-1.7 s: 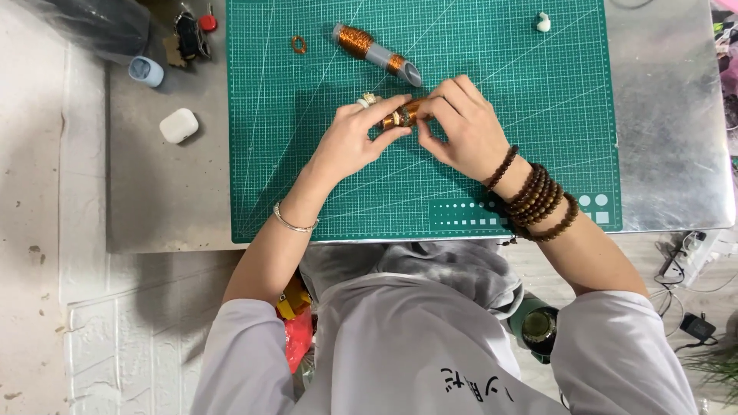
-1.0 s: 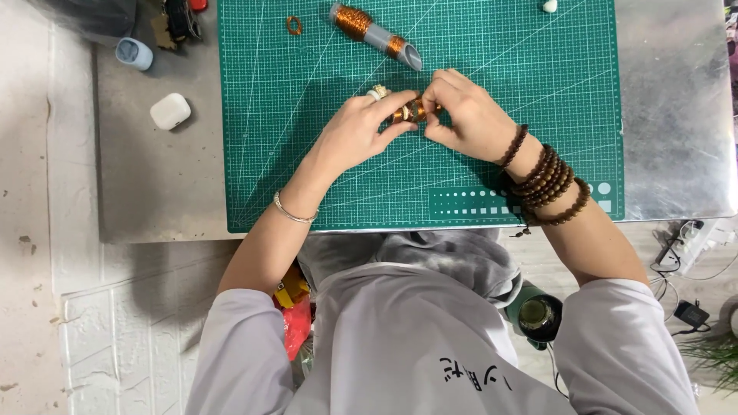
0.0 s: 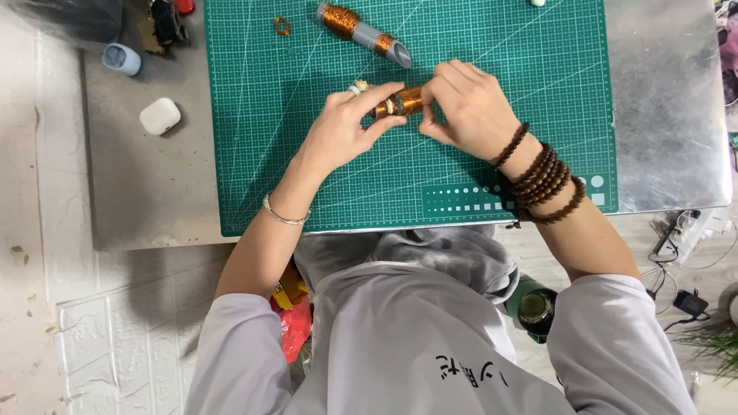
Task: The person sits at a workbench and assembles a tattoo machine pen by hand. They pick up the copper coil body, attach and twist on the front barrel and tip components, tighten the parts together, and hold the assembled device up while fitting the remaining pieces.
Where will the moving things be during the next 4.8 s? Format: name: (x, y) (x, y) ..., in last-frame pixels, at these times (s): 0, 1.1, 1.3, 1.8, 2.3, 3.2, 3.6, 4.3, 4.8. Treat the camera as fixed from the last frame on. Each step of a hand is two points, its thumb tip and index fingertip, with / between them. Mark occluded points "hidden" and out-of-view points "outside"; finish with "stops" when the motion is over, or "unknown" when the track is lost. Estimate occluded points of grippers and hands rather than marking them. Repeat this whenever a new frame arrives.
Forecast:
copper-wound pen body with metal shaft tips: (411, 101) (412, 105) (412, 105) (415, 106) (414, 108) (419, 109) (442, 129) (448, 165) (449, 176)
left hand: (403, 124)/(403, 87) (406, 126)/(404, 89) (405, 126)/(405, 90) (406, 125)/(407, 90) (408, 129)/(407, 93) (393, 121)/(408, 91) (407, 149)/(422, 106) (423, 182)/(411, 159) (426, 197)/(411, 175)
right hand: (424, 101)/(431, 101) (427, 104)/(435, 105) (425, 106)/(433, 104) (417, 114)/(426, 112) (421, 107)/(425, 105) (441, 133)/(436, 89) (451, 152)/(431, 100) (432, 193)/(438, 137) (443, 193)/(440, 150)

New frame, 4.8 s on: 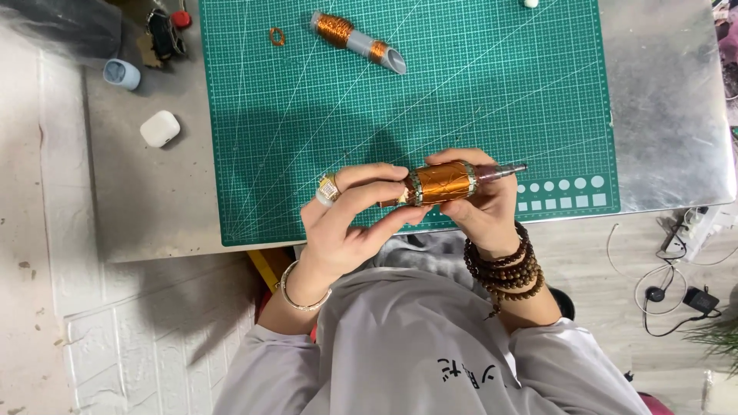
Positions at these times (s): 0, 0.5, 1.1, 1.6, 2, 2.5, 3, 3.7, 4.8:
copper-wound pen body with metal shaft tips: (443, 183) (424, 187) (424, 197) (422, 210) (429, 210) (428, 213) (436, 205) (428, 204) (421, 206)
left hand: (420, 205)/(403, 185) (412, 206)/(406, 168) (407, 215)/(409, 175) (413, 230)/(412, 190) (426, 238)/(416, 188) (423, 235)/(418, 189) (433, 229)/(428, 189) (423, 222)/(423, 191) (421, 221)/(420, 191)
right hand: (439, 199)/(434, 156) (429, 218)/(445, 132) (448, 211)/(454, 201) (451, 223)/(446, 213) (444, 227)/(453, 218) (442, 229)/(451, 221) (443, 210)/(452, 216) (443, 214)/(448, 216) (435, 207)/(443, 214)

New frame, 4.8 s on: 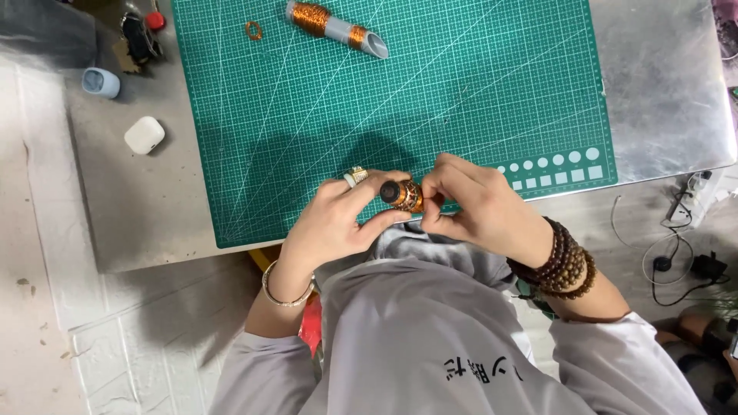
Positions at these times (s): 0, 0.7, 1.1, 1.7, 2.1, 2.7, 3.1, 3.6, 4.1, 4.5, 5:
copper-wound pen body with metal shaft tips: (407, 196) (404, 192) (410, 187) (403, 181) (408, 186) (407, 183) (407, 185) (402, 186) (402, 181) (410, 187) (415, 181)
left hand: (408, 211)/(404, 180) (402, 199)/(402, 175) (411, 198)/(406, 177) (402, 189)/(399, 174) (408, 191)/(402, 176) (401, 181)/(399, 175) (403, 177)/(404, 171) (394, 181)/(405, 155) (390, 177)/(404, 152) (406, 190)/(404, 165) (399, 189)/(399, 164)
right hand: (422, 195)/(430, 202) (422, 193)/(423, 193) (422, 184)/(427, 194) (423, 190)/(423, 187) (425, 184)/(424, 182) (429, 194)/(425, 197) (430, 192)/(428, 196) (427, 208)/(425, 176) (423, 211)/(425, 180) (412, 221)/(424, 161) (415, 213)/(400, 181)

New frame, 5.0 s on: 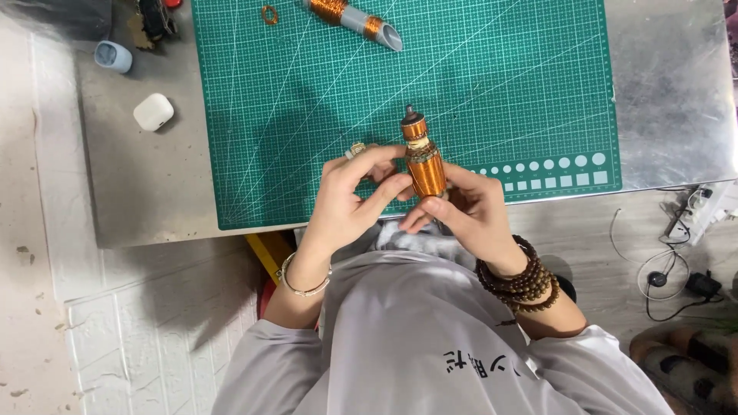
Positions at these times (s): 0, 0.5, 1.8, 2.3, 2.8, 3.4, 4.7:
copper-wound pen body with metal shaft tips: (424, 168) (433, 175) (446, 180) (444, 189) (438, 196) (440, 172) (455, 177)
left hand: (407, 176)/(409, 151) (418, 189)/(412, 167) (430, 197)/(422, 195) (425, 202)/(415, 211) (417, 196)/(411, 203) (416, 188)/(415, 185) (434, 192)/(428, 189)
right hand: (422, 200)/(409, 169) (443, 201)/(400, 166) (454, 204)/(417, 137) (450, 216)/(422, 150) (444, 214)/(424, 169) (457, 187)/(417, 161) (492, 170)/(407, 145)

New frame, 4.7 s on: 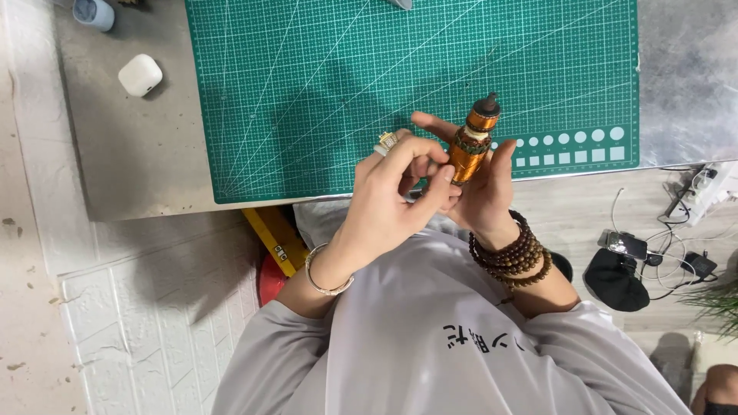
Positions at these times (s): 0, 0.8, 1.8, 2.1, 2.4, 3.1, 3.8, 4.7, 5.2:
copper-wound pen body with metal shaft tips: (468, 151) (482, 134) (460, 158) (459, 145) (459, 146) (453, 160) (455, 151) (441, 158) (430, 158)
left hand: (446, 167)/(441, 163) (451, 163)/(450, 151) (439, 170)/(433, 175) (437, 161)/(435, 163) (439, 162)/(433, 159) (433, 177)/(429, 175) (430, 177)/(437, 172) (446, 192)/(439, 185) (442, 190)/(433, 188)
right hand: (511, 144)/(417, 116) (531, 117)/(453, 120) (494, 141)/(454, 152) (503, 145)/(435, 137) (502, 146)/(426, 124) (483, 161)/(430, 132) (485, 145)/(414, 120) (463, 162)/(422, 150) (454, 157)/(431, 190)

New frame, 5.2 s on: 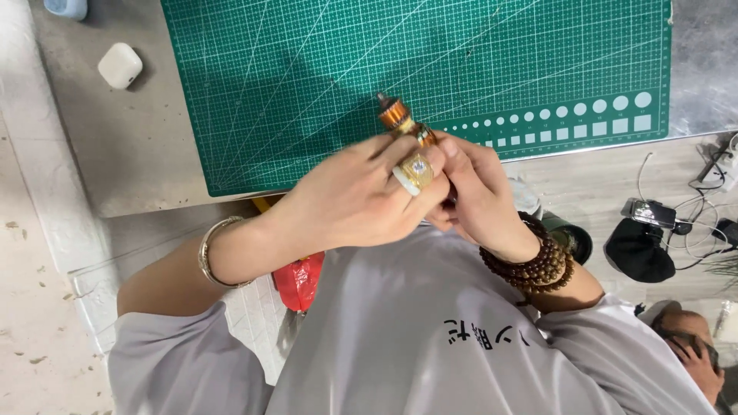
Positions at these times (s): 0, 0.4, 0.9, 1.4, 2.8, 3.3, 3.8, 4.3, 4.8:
copper-wound pen body with metal shaft tips: (421, 146) (435, 155) (428, 156) (435, 140) (455, 152) (454, 155) (465, 165) (466, 153) (462, 146)
left hand: (435, 182)/(426, 179) (437, 195)/(428, 188) (439, 194)/(427, 193) (422, 173)/(424, 179) (437, 187)/(437, 184) (423, 188)/(454, 179) (443, 199)/(445, 192) (441, 178)/(439, 180) (445, 178)/(432, 171)
right hand: (446, 146)/(423, 182) (460, 152)/(423, 167) (453, 159)/(423, 182) (466, 144)/(423, 140) (499, 126)/(418, 176) (507, 137)/(425, 181) (503, 175)/(443, 136) (490, 178)/(485, 113) (471, 165)/(444, 116)

